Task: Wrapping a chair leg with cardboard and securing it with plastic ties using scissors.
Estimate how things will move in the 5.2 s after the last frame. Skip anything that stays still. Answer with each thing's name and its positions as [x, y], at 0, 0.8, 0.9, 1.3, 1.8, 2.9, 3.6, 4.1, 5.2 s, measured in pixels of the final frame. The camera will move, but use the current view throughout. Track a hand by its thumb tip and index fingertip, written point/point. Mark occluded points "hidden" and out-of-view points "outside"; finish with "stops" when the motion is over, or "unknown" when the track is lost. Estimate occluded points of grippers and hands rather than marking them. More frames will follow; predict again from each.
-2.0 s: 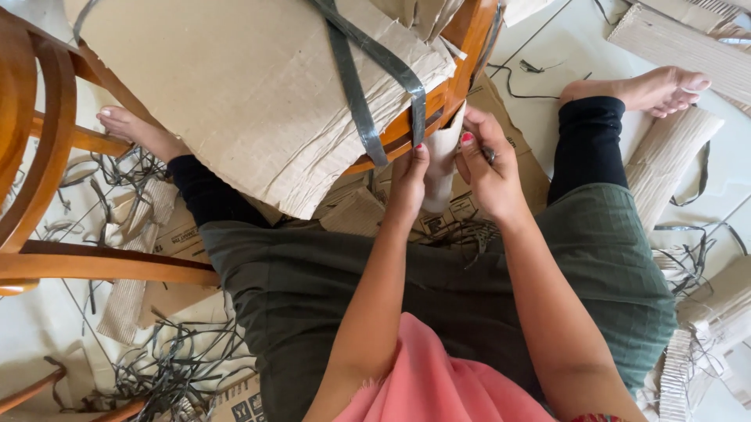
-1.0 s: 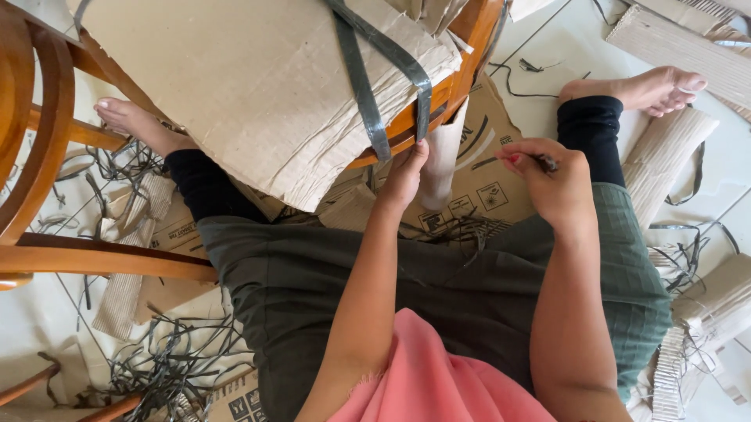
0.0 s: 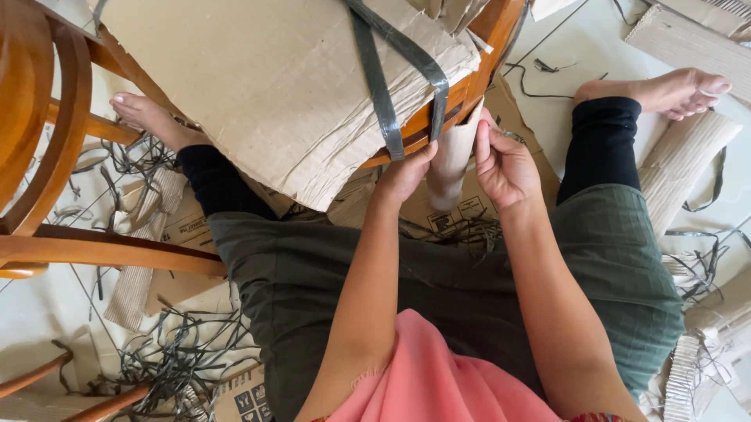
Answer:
rolled cardboard sleeve: [452, 158] [452, 154] [453, 155] [456, 141] [451, 146] stops
dark plastic tie strip: [505, 134] [477, 141] [473, 142] [455, 147] [473, 137] [466, 148] [459, 149] [454, 157] [451, 164]
left hand: [444, 138]/[448, 121] [449, 131]/[441, 149] [444, 146]/[423, 166] [443, 143]/[457, 156] [454, 151]/[478, 143] [446, 151]/[463, 159] [438, 150]/[449, 152] [448, 169]/[463, 176] [433, 153]/[449, 165]
right hand: [487, 129]/[483, 109] [480, 124]/[475, 112] [487, 126]/[479, 111] [486, 135]/[487, 113] [500, 152]/[492, 129] [471, 156]/[477, 138] [471, 149]/[466, 152] [455, 151]/[457, 157] [472, 149]/[464, 171]

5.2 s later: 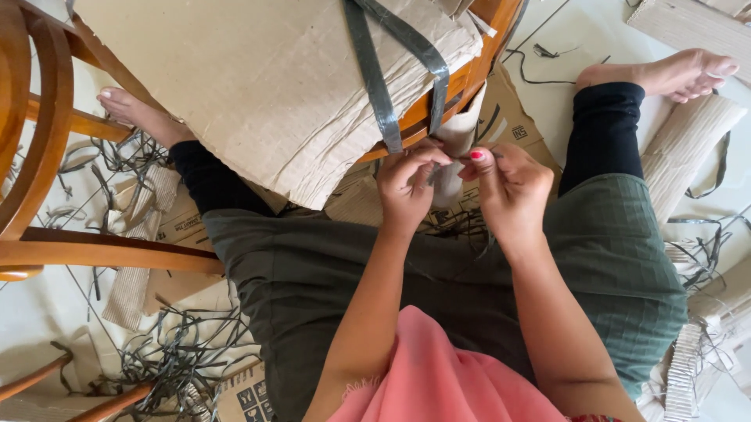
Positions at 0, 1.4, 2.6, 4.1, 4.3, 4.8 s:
dark plastic tie strip: [455, 159] [452, 141] [455, 137] [454, 147] stops
left hand: [436, 148]/[453, 161] [446, 150]/[443, 148] [448, 144]/[441, 137] [444, 151]/[425, 153] [447, 149]/[442, 156] [435, 157]/[404, 142]
right hand: [477, 144]/[468, 167] [469, 146]/[468, 154] [460, 145]/[463, 140] [456, 143]/[453, 147] [455, 145]/[455, 150] [472, 139]/[465, 146]

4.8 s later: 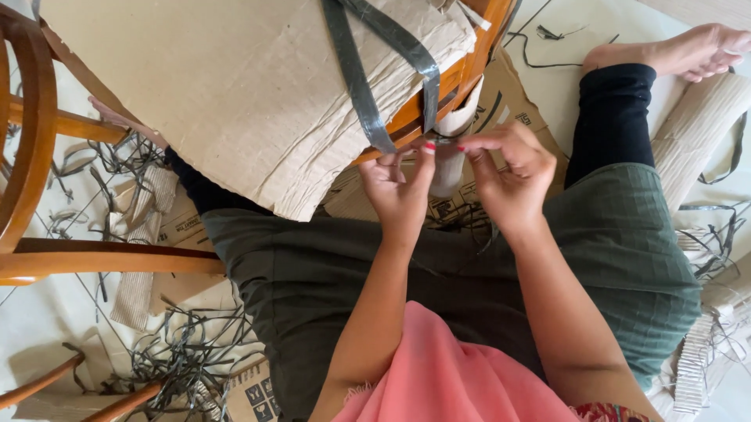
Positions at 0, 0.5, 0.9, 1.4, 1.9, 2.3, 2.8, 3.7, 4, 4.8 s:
dark plastic tie strip: [447, 141] [461, 133] stops
dark plastic tie strip: hidden hidden [443, 232] [464, 212] [522, 159] [583, 109] [493, 120] [462, 177] [448, 180] [442, 177]
left hand: [431, 153]/[398, 139] [395, 157]/[390, 139] [421, 242]/[427, 237] [414, 229]/[412, 252] [432, 224]/[428, 243] [415, 217]/[420, 230] [395, 148]/[386, 125] [448, 198]/[444, 203] [440, 180]/[448, 174] [436, 174]/[440, 165]
right hand: [468, 136]/[460, 143] [503, 155]/[520, 126] [462, 236]/[463, 230] [506, 186]/[501, 188] [607, 131]/[594, 139] [614, 127]/[601, 128] [514, 124]/[505, 130] [476, 174]/[473, 173] [451, 200]/[444, 200] [456, 185]/[457, 181]

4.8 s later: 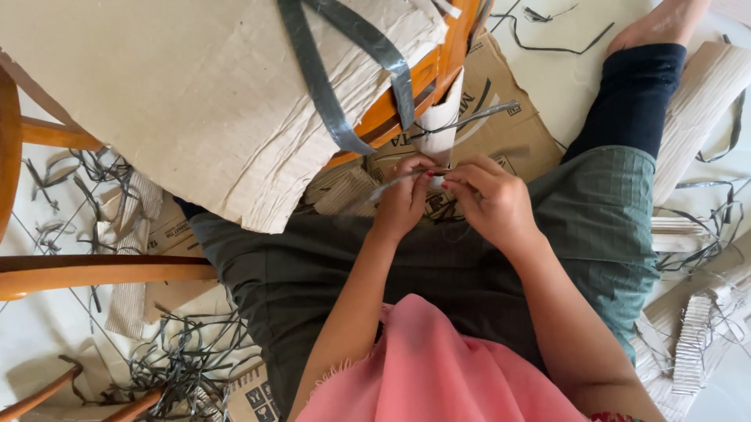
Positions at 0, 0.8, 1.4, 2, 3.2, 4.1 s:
dark plastic tie strip: [429, 172] [419, 170] [428, 174] [425, 180] [433, 166] [444, 157]
left hand: [424, 169]/[428, 160] [407, 153]/[405, 143] [421, 176]/[424, 177] [384, 165]/[382, 166] [426, 172]/[423, 171] [440, 169]/[435, 162]
right hand: [445, 181]/[445, 177] [443, 175]/[427, 177] [433, 185]/[427, 183] [446, 181]/[451, 192] [455, 161]/[482, 175] [461, 144]/[485, 169]

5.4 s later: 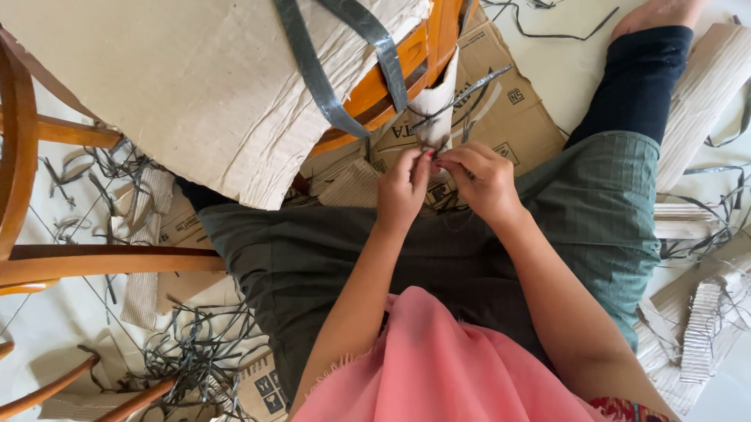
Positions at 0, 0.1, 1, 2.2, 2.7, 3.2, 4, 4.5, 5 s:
dark plastic tie strip: hidden hidden hidden [455, 191] [462, 190] [462, 181] [477, 181] [492, 167] [493, 102]
left hand: [425, 155]/[427, 155] [419, 150]/[418, 150] [433, 158]/[432, 163] [442, 211]/[443, 195] [443, 190]/[447, 174] [424, 185]/[431, 184] [472, 226]/[480, 235] [454, 234]/[456, 238] [435, 215]/[418, 201]
right hand: [443, 156]/[439, 154] [444, 158]/[436, 156] [438, 163]/[431, 163] [464, 205]/[471, 201] [478, 196]/[473, 196] [492, 183]/[488, 184] [501, 177]/[520, 181] [518, 136]/[518, 148] [524, 117]/[532, 118]

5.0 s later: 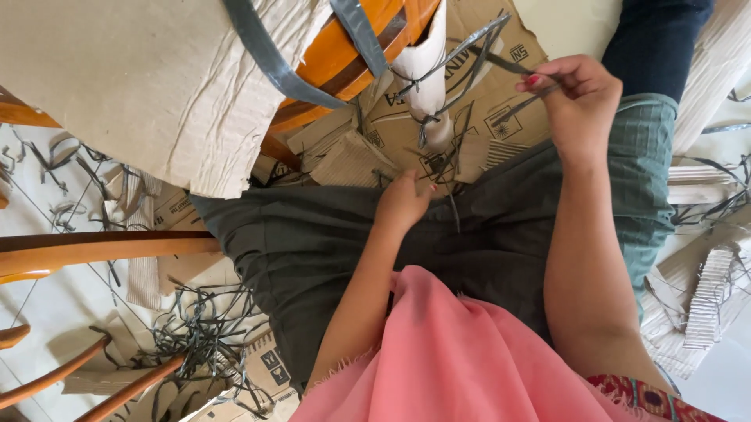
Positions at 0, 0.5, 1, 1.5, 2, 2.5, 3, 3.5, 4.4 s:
dark plastic tie strip: [493, 56] [468, 105] [466, 122] [446, 147] [455, 149] [452, 148] [449, 152] [450, 162] [446, 160]
left hand: [433, 185]/[416, 170] [415, 139]/[410, 111] [408, 118]/[407, 110] [412, 167]/[414, 168] [437, 151]/[454, 140] [441, 152]/[447, 142] [439, 159]/[445, 150] [438, 166]/[445, 160] [435, 166]/[441, 161]
right hand: [528, 72]/[537, 72] [486, 98]/[485, 99] [482, 107]/[481, 105] [482, 126]/[474, 120] [471, 161]/[476, 164] [460, 144]/[457, 135] [450, 150]/[446, 143] [451, 155]/[446, 150] [450, 147]/[441, 153]

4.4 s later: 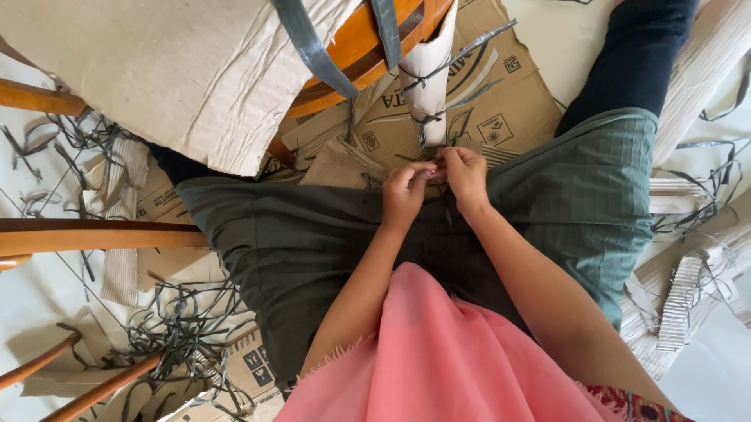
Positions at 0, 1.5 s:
dark plastic tie strip: [439, 163] [426, 153]
left hand: [429, 168]/[434, 163] [396, 132]/[404, 148]
right hand: [443, 151]/[434, 156] [451, 146]/[446, 141]

